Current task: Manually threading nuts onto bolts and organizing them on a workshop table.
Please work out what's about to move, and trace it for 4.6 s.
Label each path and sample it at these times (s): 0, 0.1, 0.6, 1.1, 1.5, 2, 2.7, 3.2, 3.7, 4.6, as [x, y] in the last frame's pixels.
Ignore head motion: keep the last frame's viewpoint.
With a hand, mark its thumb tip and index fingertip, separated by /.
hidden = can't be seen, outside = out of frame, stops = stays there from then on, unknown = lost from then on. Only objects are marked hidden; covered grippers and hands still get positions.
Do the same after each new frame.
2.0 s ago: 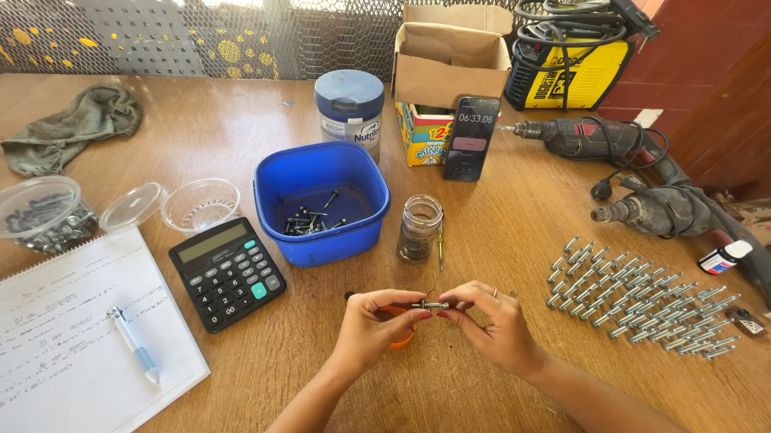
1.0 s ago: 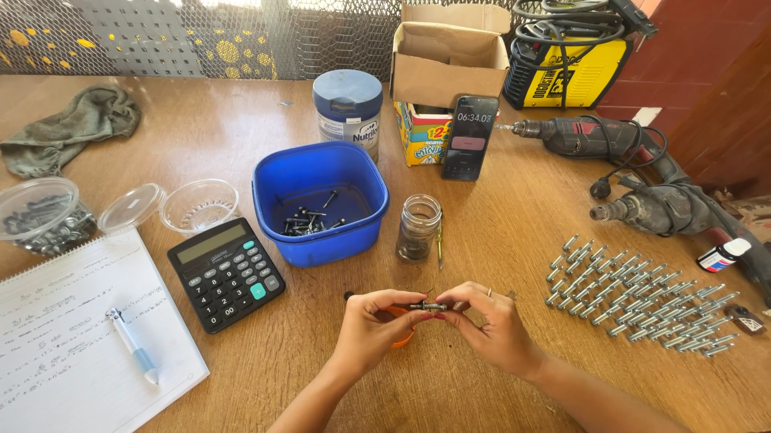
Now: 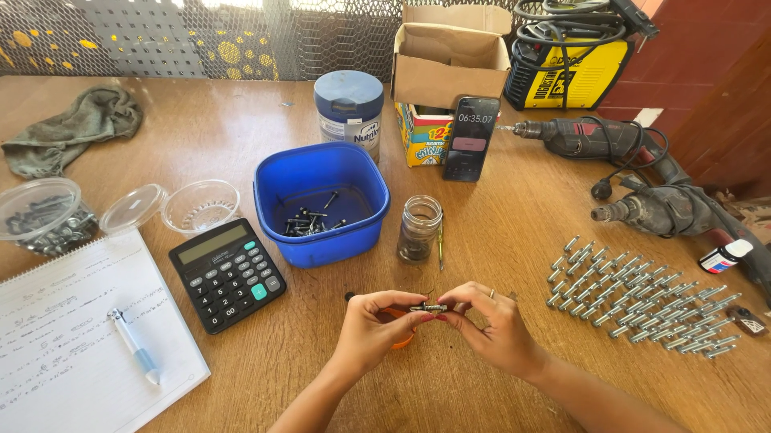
right hand: [442, 316]/[440, 303] [442, 318]/[440, 304] [448, 305]/[448, 335] [443, 315]/[441, 301] [447, 313]/[443, 320] [440, 321]/[438, 300] [445, 312]/[439, 315] [441, 318]/[436, 300] [445, 313]/[441, 316] [445, 315]/[441, 312]

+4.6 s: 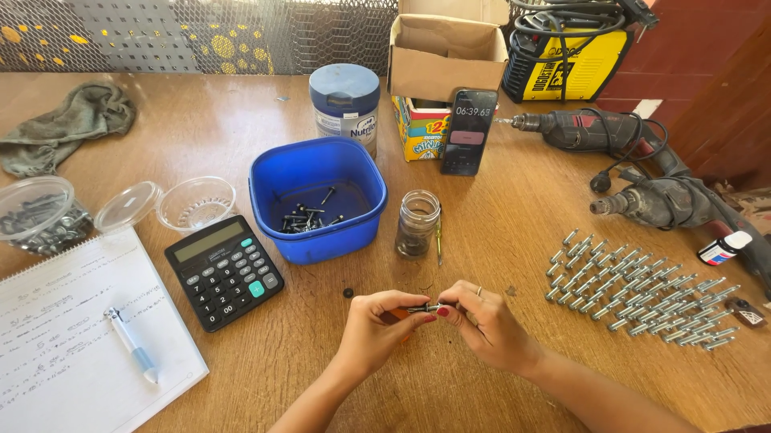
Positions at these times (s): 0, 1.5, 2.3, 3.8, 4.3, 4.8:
left hand: [433, 320]/[430, 304] [433, 317]/[429, 303] [438, 325]/[436, 311] [425, 308]/[428, 296] [428, 315]/[426, 277] [435, 322]/[435, 287]
right hand: [442, 310]/[439, 308] [442, 311]/[431, 309] [443, 303]/[456, 330] [438, 318]/[417, 318] [441, 320]/[425, 326] [438, 336]/[435, 329]

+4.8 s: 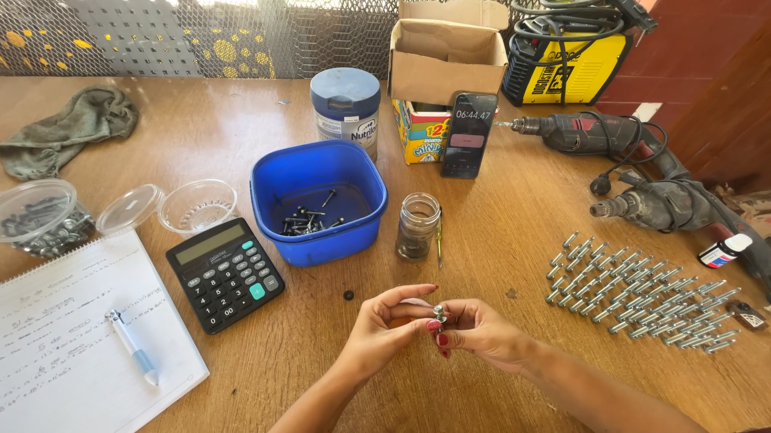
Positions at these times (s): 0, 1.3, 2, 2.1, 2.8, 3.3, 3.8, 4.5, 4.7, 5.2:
right hand: [438, 339]/[435, 332] [442, 327]/[425, 330] [439, 339]/[422, 324] [444, 327]/[421, 324] [436, 341]/[440, 330] [442, 332]/[429, 330] [441, 338]/[429, 326] [439, 338]/[425, 328] [443, 332]/[423, 325] [440, 336]/[430, 327]

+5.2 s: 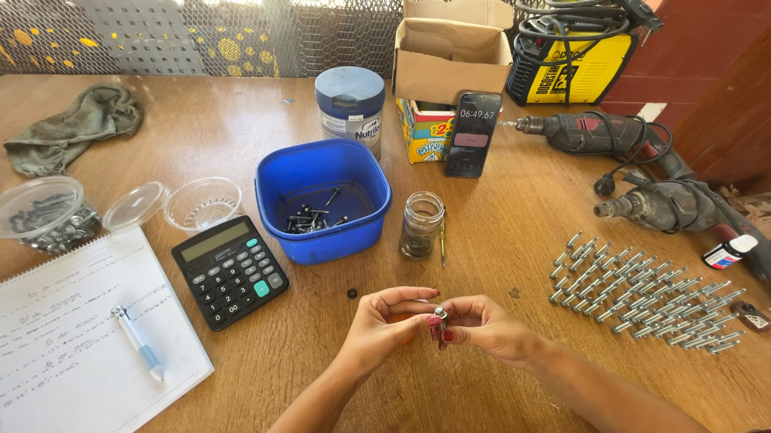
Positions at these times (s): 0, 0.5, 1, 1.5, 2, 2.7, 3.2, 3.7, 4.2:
silver bolt: [441, 316] [411, 288] [324, 209] hidden hidden hidden hidden hidden hidden
small glass jar: [420, 225] [420, 225] [420, 225] [420, 225] [427, 222] [454, 269] [443, 274] stops
orange jar lid: [406, 328] [406, 328] [406, 328] [406, 328] [406, 328] [399, 320] [395, 316] [411, 314] [411, 315]
left hand: [435, 321]/[437, 295] [411, 293]/[406, 268] [323, 200]/[324, 195] [317, 211]/[317, 208] [444, 239]/[428, 179] [473, 289]/[459, 247] [401, 348]/[391, 268] [419, 339]/[399, 272] [419, 341]/[401, 274]
right hand: [442, 335]/[433, 326] [433, 347]/[428, 336] [538, 238]/[537, 234] [572, 232]/[578, 230] [567, 208]/[574, 199] [455, 294]/[464, 248] [461, 279]/[449, 257] [460, 276]/[442, 270] [466, 274]/[443, 270]

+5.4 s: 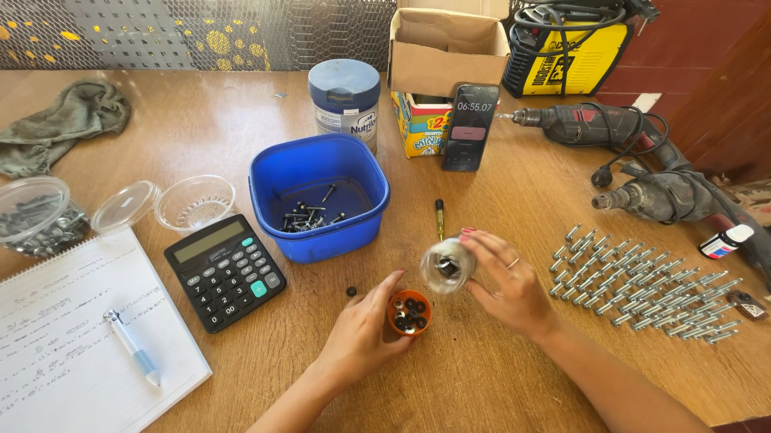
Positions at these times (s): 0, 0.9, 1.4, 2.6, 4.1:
silver bolt: hidden hidden hidden [539, 197] [440, 300]
small glass jar: [448, 265] [413, 212] stops
orange jar lid: [408, 314] [416, 328] stops
black washer: hidden hidden hidden [397, 282] [423, 301]
left hand: [413, 338]/[402, 272] [418, 333]/[420, 324] [413, 329]/[413, 328] [407, 283]/[403, 254] [428, 317]/[425, 298]
right hand: [463, 280]/[464, 241] [402, 234]/[420, 199] [542, 209]/[545, 192] [551, 192]/[546, 175] [441, 310]/[436, 296]

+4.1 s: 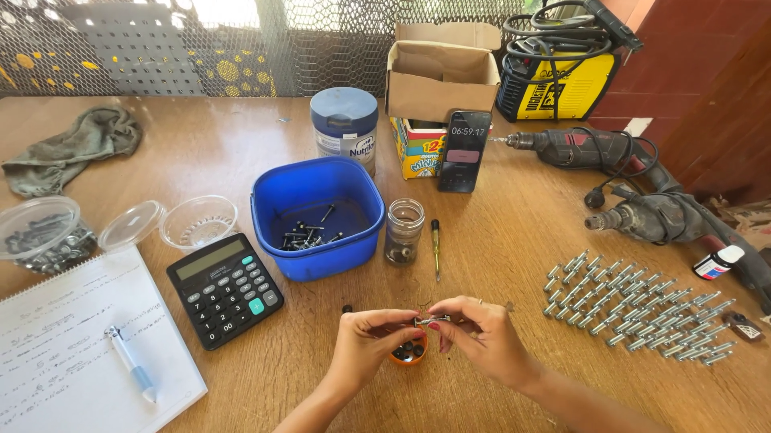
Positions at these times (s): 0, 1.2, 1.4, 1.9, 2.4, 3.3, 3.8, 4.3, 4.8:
right hand: [434, 329]/[430, 315] [430, 333]/[427, 305] [434, 326]/[428, 311] [437, 316]/[441, 343] [433, 327]/[428, 316] [431, 330]/[429, 310] [437, 318]/[440, 339] [433, 329]/[427, 318] [431, 330]/[426, 312]

